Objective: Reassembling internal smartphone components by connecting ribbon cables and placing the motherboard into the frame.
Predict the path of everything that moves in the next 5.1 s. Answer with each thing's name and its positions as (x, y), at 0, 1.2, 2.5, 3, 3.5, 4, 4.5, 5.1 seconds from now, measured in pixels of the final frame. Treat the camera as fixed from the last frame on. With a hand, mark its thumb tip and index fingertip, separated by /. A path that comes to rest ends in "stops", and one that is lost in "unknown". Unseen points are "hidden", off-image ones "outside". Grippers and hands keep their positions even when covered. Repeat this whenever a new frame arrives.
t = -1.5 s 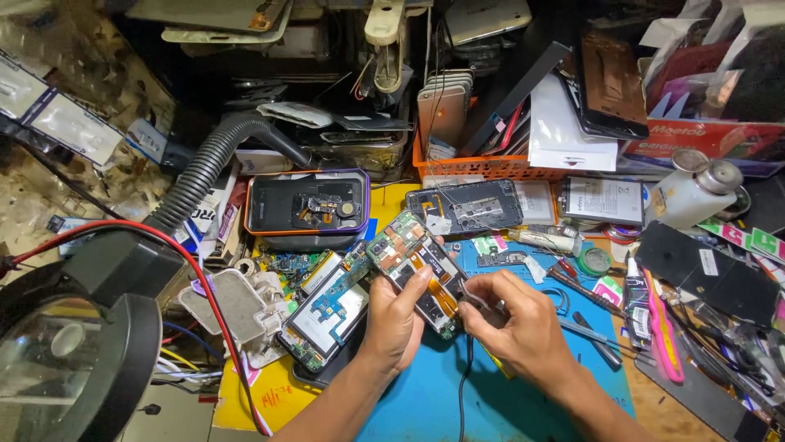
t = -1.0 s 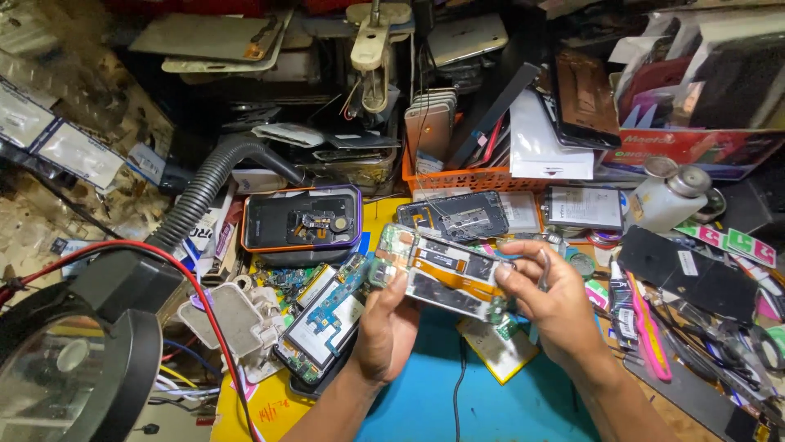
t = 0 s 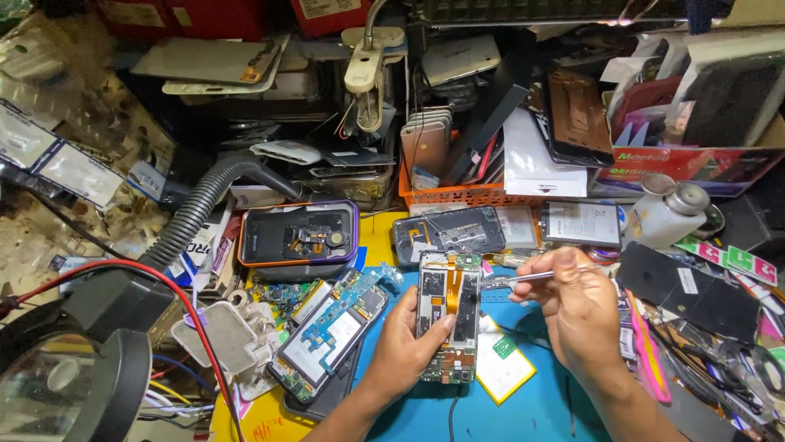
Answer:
opened smartphone frame with orange ribbon cable: (448, 317) (448, 316) (456, 321) (452, 310) (450, 309) (455, 312) (444, 301) (437, 300)
metal tweezers: (530, 277) (502, 281) (509, 295) (500, 298) (496, 298) (492, 304) (504, 299) (468, 323)
left hand: (454, 316)/(452, 294) (454, 316)/(453, 289) (454, 334)/(458, 297) (446, 322)/(450, 290) (450, 323)/(441, 276) (458, 326)/(451, 280) (446, 316)/(439, 276) (441, 314)/(440, 280)
right hand: (562, 251)/(533, 271) (500, 279)/(504, 272) (470, 303)/(473, 288) (467, 317)/(473, 309) (464, 315)/(463, 298) (460, 320)/(465, 324) (478, 308)/(476, 299) (457, 365)/(457, 320)

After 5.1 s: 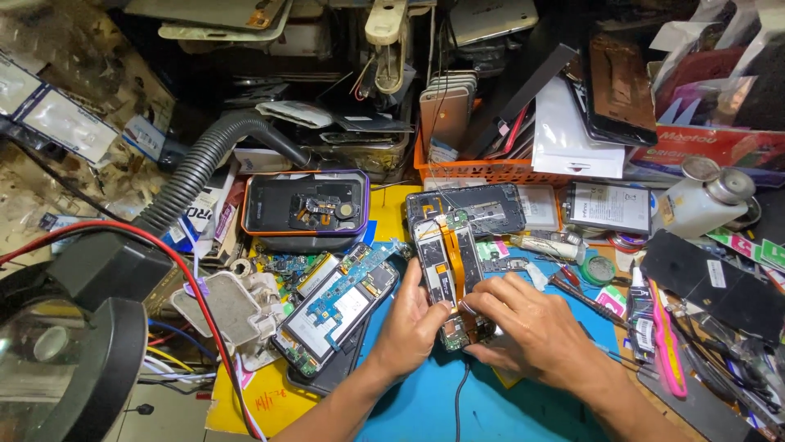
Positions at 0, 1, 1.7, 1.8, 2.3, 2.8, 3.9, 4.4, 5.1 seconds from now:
opened smartphone frame with orange ribbon cable: (450, 281) (460, 278) (460, 276) (459, 276) (459, 280) (456, 280) (448, 285) (468, 302) (479, 313)
metal tweezers: (481, 307) (476, 304) (478, 302) (477, 302) hidden hidden hidden (522, 275) (527, 280)
left hand: (455, 297)/(455, 260) (470, 312)/(468, 268) (465, 310)/(463, 270) (465, 311)/(463, 269) (467, 313)/(466, 264) (456, 296)/(466, 269) (459, 293)/(460, 282) (476, 308)/(477, 287) (484, 325)/(487, 308)
right hand: (467, 348)/(469, 303) (467, 341)/(474, 304) (467, 334)/(478, 303) (466, 338)/(475, 304) (471, 339)/(470, 306) (467, 346)/(467, 304) (469, 349)/(460, 304) (476, 305)/(477, 271) (484, 300)/(484, 291)

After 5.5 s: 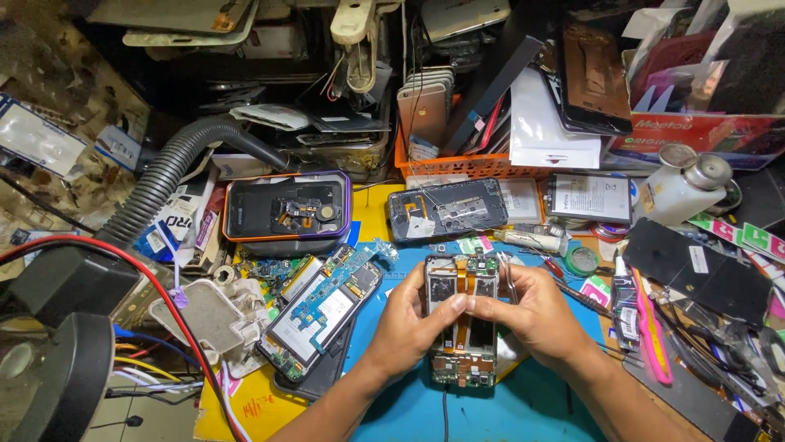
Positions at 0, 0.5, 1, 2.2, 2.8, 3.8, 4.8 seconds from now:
opened smartphone frame with orange ribbon cable: (462, 319) (455, 325) (452, 328) (450, 336) (451, 338) (450, 338) (450, 331)
left hand: (463, 300)/(462, 271) (456, 291)/(461, 278) (452, 289)/(459, 278) (459, 298)/(465, 286) (462, 298)/(468, 292) (458, 297)/(464, 289) (456, 295)/(453, 293)
right hand: (463, 303)/(460, 290) (457, 307)/(455, 282) (462, 296)/(464, 290) (470, 282)/(470, 278) (468, 282)/(470, 285) (477, 282)/(478, 280) (483, 289)/(473, 264)

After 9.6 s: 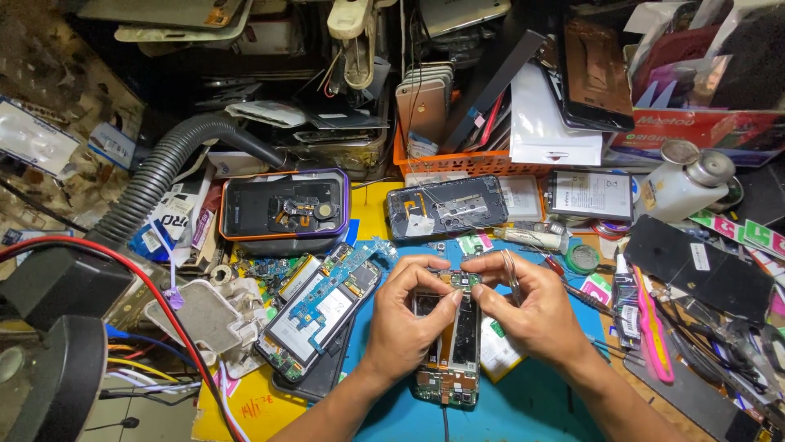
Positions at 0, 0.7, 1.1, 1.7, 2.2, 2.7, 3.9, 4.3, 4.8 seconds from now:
opened smartphone frame with orange ribbon cable: (448, 336) (447, 337) (448, 337) (449, 339) (451, 340) (459, 334) (462, 327) (463, 327) (470, 321)
metal tweezers: (512, 274) (511, 275) (510, 275) (510, 275) (511, 273) (524, 267) (524, 262) (529, 260) (537, 256)
left hand: (458, 295)/(450, 295) (457, 293)/(447, 294) (459, 294)/(449, 294) (459, 295)/(450, 295) (463, 298)/(453, 297) (472, 290)/(464, 289) (475, 280)/(466, 281) (482, 285)/(475, 286) (465, 276)/(470, 251)
right hand: (475, 288)/(465, 269) (474, 288)/(465, 271) (472, 291)/(465, 272) (472, 292)/(467, 273) (474, 294)/(470, 275) (483, 285)/(482, 267) (486, 279)/(484, 262) (492, 281)/(493, 265) (496, 274)/(497, 257)

